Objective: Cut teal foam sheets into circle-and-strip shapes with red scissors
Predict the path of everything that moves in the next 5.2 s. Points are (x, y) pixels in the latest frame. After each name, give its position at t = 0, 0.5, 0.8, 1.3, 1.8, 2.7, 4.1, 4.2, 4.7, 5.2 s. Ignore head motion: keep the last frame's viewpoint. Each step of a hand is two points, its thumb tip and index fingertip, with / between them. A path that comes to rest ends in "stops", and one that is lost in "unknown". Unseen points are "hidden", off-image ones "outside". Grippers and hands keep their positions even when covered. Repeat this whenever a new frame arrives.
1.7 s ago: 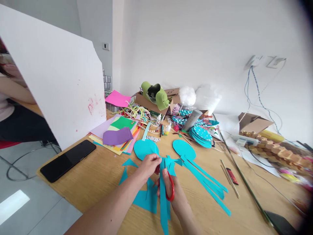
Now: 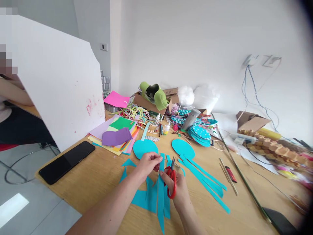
red-handled scissors: (171, 176) (174, 177) (173, 178) (176, 175) (174, 175) (177, 174) (192, 170) (193, 171) (192, 174) (180, 179)
teal foam strip: (161, 189) (161, 179) (161, 179) (162, 166) (159, 156) (157, 156) (171, 173) (172, 172) (160, 159) (158, 164)
left hand: (166, 157)/(161, 161) (162, 153)/(159, 155) (159, 150)/(158, 151) (166, 158)/(160, 164) (161, 151)/(160, 156) (158, 149)/(153, 152) (169, 182)/(170, 166) (169, 180)/(173, 165) (164, 160)/(162, 163) (164, 164)/(161, 168)
right hand: (158, 170)/(165, 179) (165, 168)/(159, 175) (162, 174)/(159, 173) (163, 170)/(164, 170) (161, 171)/(164, 169) (165, 168)/(166, 167) (181, 163)/(183, 164) (182, 163)/(185, 164) (185, 161)/(178, 165) (169, 170)/(177, 182)

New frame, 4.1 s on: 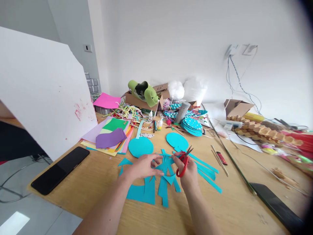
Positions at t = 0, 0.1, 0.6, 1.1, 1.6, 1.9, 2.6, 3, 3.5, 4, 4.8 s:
red-handled scissors: (184, 160) (185, 160) (184, 163) (174, 170) (175, 170) (175, 170) (175, 171) (175, 171) (179, 163) (179, 162) (185, 161)
teal foam strip: (165, 165) (166, 165) (154, 154) (153, 159) (152, 159) (151, 161) (149, 164) (149, 165) (151, 160) (159, 161) (161, 164)
left hand: (164, 174)/(165, 159) (164, 172)/(166, 158) (157, 154)/(157, 158) (158, 158)/(155, 162) (156, 157)/(155, 161) (156, 159)/(155, 163) (157, 161)/(155, 164) (157, 162)/(155, 165) (158, 157)/(157, 160) (164, 160)/(161, 168) (162, 160)/(163, 160)
right hand: (173, 155)/(176, 155) (175, 154)/(177, 155) (177, 152)/(172, 157) (163, 163)/(171, 173) (164, 163)/(169, 174) (164, 163)/(168, 175) (164, 161)/(168, 175) (163, 162)/(170, 177) (167, 157)/(171, 168) (168, 156)/(170, 163) (174, 156)/(175, 163)

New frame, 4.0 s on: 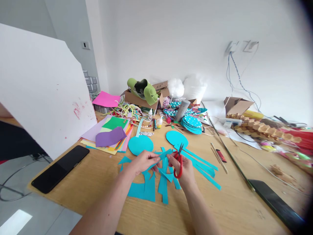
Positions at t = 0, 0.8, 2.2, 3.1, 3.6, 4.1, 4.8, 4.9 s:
red-handled scissors: (179, 160) (185, 159) (189, 157) (183, 162) (183, 160) (182, 161) (179, 160) (179, 160)
teal foam strip: (158, 159) (161, 162) (161, 156) (161, 160) (161, 167) (161, 167) (165, 162) (165, 161)
left hand: (164, 158)/(161, 166) (162, 158)/(163, 158) (156, 151)/(155, 156) (157, 169)/(154, 172) (157, 175)/(155, 179) (158, 174)/(155, 178) (161, 170)/(159, 174) (160, 169)/(159, 174)
right hand: (167, 154)/(170, 160) (174, 154)/(175, 161) (179, 151)/(179, 153) (178, 157)/(179, 161) (177, 156)/(178, 161) (177, 156)/(177, 159) (169, 155)/(170, 160) (168, 156)/(169, 159)

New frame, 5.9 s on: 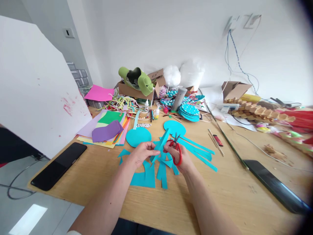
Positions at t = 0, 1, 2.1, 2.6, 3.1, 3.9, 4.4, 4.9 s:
red-handled scissors: (176, 149) (161, 164) (161, 161) (161, 161) (167, 153) (169, 152) (172, 151) (166, 158)
teal foam strip: (161, 146) (140, 132) (144, 135) (144, 133) (141, 135) (149, 144) (152, 141) (141, 133)
left hand: (161, 152)/(156, 150) (142, 131)/(140, 134) (148, 135)/(143, 138) (148, 135)/(144, 139) (143, 133)/(139, 137) (142, 133)/(139, 134) (152, 137)/(152, 141) (142, 131)/(139, 130)
right hand: (166, 144)/(166, 147) (149, 160)/(156, 171) (150, 156)/(156, 169) (151, 153)/(155, 169) (154, 152)/(159, 155) (156, 151)/(164, 151) (159, 148)/(167, 150) (154, 154)/(160, 164)

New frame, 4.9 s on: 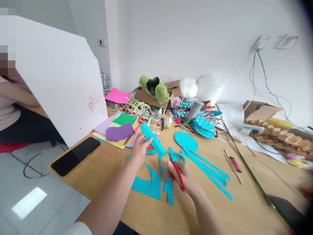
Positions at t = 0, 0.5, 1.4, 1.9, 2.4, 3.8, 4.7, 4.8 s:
teal foam strip: (153, 140) (155, 142) (157, 143) (156, 143) (157, 144) (159, 146) stops
left hand: (155, 138)/(152, 136) (159, 141)/(156, 139) (159, 141)/(155, 139) (159, 141)/(156, 139) (160, 142)/(157, 140) (163, 145)/(158, 144) (162, 145)/(158, 141) (162, 145)/(157, 139)
right hand: (165, 164)/(169, 176) (162, 167)/(167, 182) (162, 167)/(166, 181) (163, 166)/(167, 182) (162, 166)/(166, 182) stops

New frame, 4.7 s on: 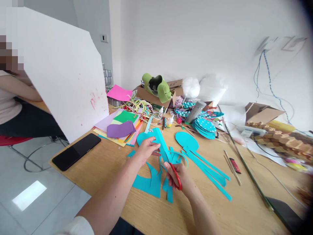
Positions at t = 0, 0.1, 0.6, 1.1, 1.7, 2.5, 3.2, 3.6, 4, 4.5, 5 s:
left hand: (163, 144)/(160, 140) (163, 144)/(158, 138) (165, 148)/(160, 140) (166, 148)/(161, 141) (167, 150)/(162, 141) (169, 152)/(164, 142) (169, 151)/(164, 148) (169, 151)/(163, 149) (170, 153)/(162, 150) (168, 152)/(165, 150) (170, 154)/(165, 151)

